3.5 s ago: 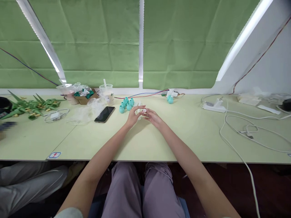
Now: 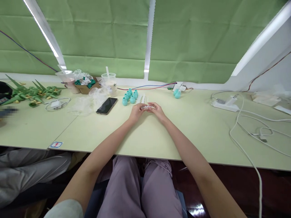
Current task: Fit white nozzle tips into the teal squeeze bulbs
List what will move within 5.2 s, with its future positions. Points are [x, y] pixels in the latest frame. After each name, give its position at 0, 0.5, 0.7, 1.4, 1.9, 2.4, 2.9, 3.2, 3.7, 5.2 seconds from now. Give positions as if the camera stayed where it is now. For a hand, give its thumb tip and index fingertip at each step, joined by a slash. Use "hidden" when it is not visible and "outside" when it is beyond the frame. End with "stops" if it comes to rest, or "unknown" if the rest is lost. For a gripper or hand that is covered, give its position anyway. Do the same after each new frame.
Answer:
teal squeeze bulb: [125, 102] [126, 99] [123, 101] [137, 103] [144, 107] [143, 109] [144, 110] [144, 110] [144, 111] [173, 103]
white nozzle tip: [148, 107] [152, 108] [152, 107] [153, 106] [151, 106] [149, 108] [148, 110] [148, 110] [148, 111] [178, 97]
translucent nozzle cap: [146, 108] [152, 108] [152, 107] [154, 106] [153, 106] [151, 108] [150, 110] [149, 110] hidden [179, 95]
left hand: [147, 109]/[147, 107] [129, 100]/[126, 95] [125, 100]/[120, 98] [139, 105]/[139, 102] [146, 108]/[146, 105] [147, 110]/[146, 108] [148, 112]/[148, 108] [148, 111]/[148, 107] [149, 113]/[149, 104] [123, 98]/[125, 99]
right hand: [148, 107]/[148, 105] [152, 106]/[151, 105] [152, 106]/[150, 105] [152, 105]/[151, 104] [151, 105]/[151, 104] [149, 109]/[149, 108] [149, 110]/[149, 109] [149, 109]/[149, 108] [148, 110]/[148, 109] [172, 100]/[174, 101]

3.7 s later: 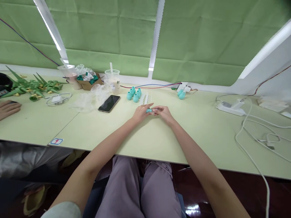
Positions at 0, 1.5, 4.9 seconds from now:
teal squeeze bulb: [149, 111] [178, 104] [182, 97]
white nozzle tip: [153, 111] [183, 99] [186, 90]
translucent nozzle cap: hidden [185, 96] [188, 87]
left hand: [153, 113]/[153, 104] [127, 96]/[128, 97] [139, 105]/[142, 101]
right hand: [152, 110]/[152, 109] [177, 101]/[178, 102] unknown

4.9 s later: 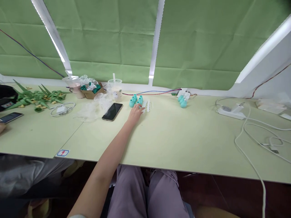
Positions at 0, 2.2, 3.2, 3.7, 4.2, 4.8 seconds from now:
translucent nozzle cap: [144, 111] [147, 114] [147, 115] [147, 114] [149, 116] [150, 115]
left hand: [142, 112]/[145, 108] [147, 115]/[146, 112] [149, 117]/[147, 114] [149, 115]/[147, 113] [153, 117]/[151, 115] [153, 117]/[151, 114]

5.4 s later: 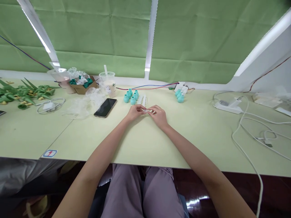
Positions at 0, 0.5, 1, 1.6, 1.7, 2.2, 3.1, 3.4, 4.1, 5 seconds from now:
translucent nozzle cap: [145, 111] [146, 111] [147, 110] [148, 110] [148, 110] [149, 112] [151, 108] [167, 106] hidden [169, 107]
left hand: [148, 113]/[146, 110] [148, 112]/[147, 109] [148, 110]/[146, 107] [148, 111]/[147, 108] [148, 110]/[148, 108] [149, 110]/[149, 108] [146, 107]/[147, 104] [136, 103]/[138, 102] [135, 102]/[136, 103] [143, 105]/[142, 103]
right hand: [148, 112]/[146, 111] [148, 111]/[146, 110] [147, 112]/[146, 108] [148, 112]/[147, 108] [148, 111]/[147, 108] [148, 112]/[147, 110] [151, 108]/[149, 105] [166, 106]/[165, 103] [158, 105]/[157, 101] [143, 104]/[142, 104]

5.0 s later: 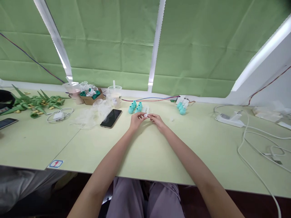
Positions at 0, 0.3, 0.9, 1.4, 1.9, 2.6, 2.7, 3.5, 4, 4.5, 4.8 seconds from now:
white nozzle tip: [145, 115] [142, 113] [145, 118] [150, 121] [150, 122] hidden hidden [154, 119] [156, 118] hidden hidden
left hand: [148, 116]/[147, 114] [144, 114]/[144, 112] [147, 119]/[147, 116] [152, 123]/[152, 121] [152, 123]/[152, 121] [152, 122]/[154, 122] [153, 122]/[154, 122] [152, 119]/[155, 117] [151, 121]/[150, 114] [147, 118]/[148, 116] [146, 119]/[148, 118]
right hand: [148, 115]/[146, 115] [154, 113]/[152, 112] [152, 114]/[151, 115] [151, 120]/[151, 121] [152, 122]/[152, 121] [153, 124]/[153, 122] [154, 124]/[153, 123] [157, 117]/[152, 117] [158, 118]/[156, 118] [179, 112]/[176, 111] [177, 118]/[173, 114]

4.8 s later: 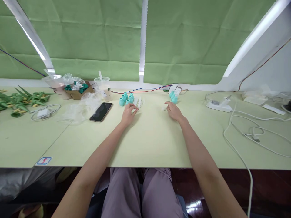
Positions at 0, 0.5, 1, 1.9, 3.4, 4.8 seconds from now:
teal squeeze bulb: [128, 102] [128, 102] [128, 102] [128, 102] [128, 102] [137, 113]
translucent nozzle cap: [164, 110] [156, 107] [152, 108] [145, 111] [150, 111] [150, 112]
white nozzle tip: hidden hidden [141, 111] [143, 111] [148, 112] [147, 112]
left hand: [136, 110]/[138, 110] [144, 115]/[142, 106] [143, 112]/[143, 109] [145, 112]/[144, 111] [144, 114]/[143, 104] [143, 115]/[140, 111]
right hand: [168, 107]/[164, 104] [152, 106]/[151, 106] [152, 104]/[148, 103] [145, 110]/[146, 110] stops

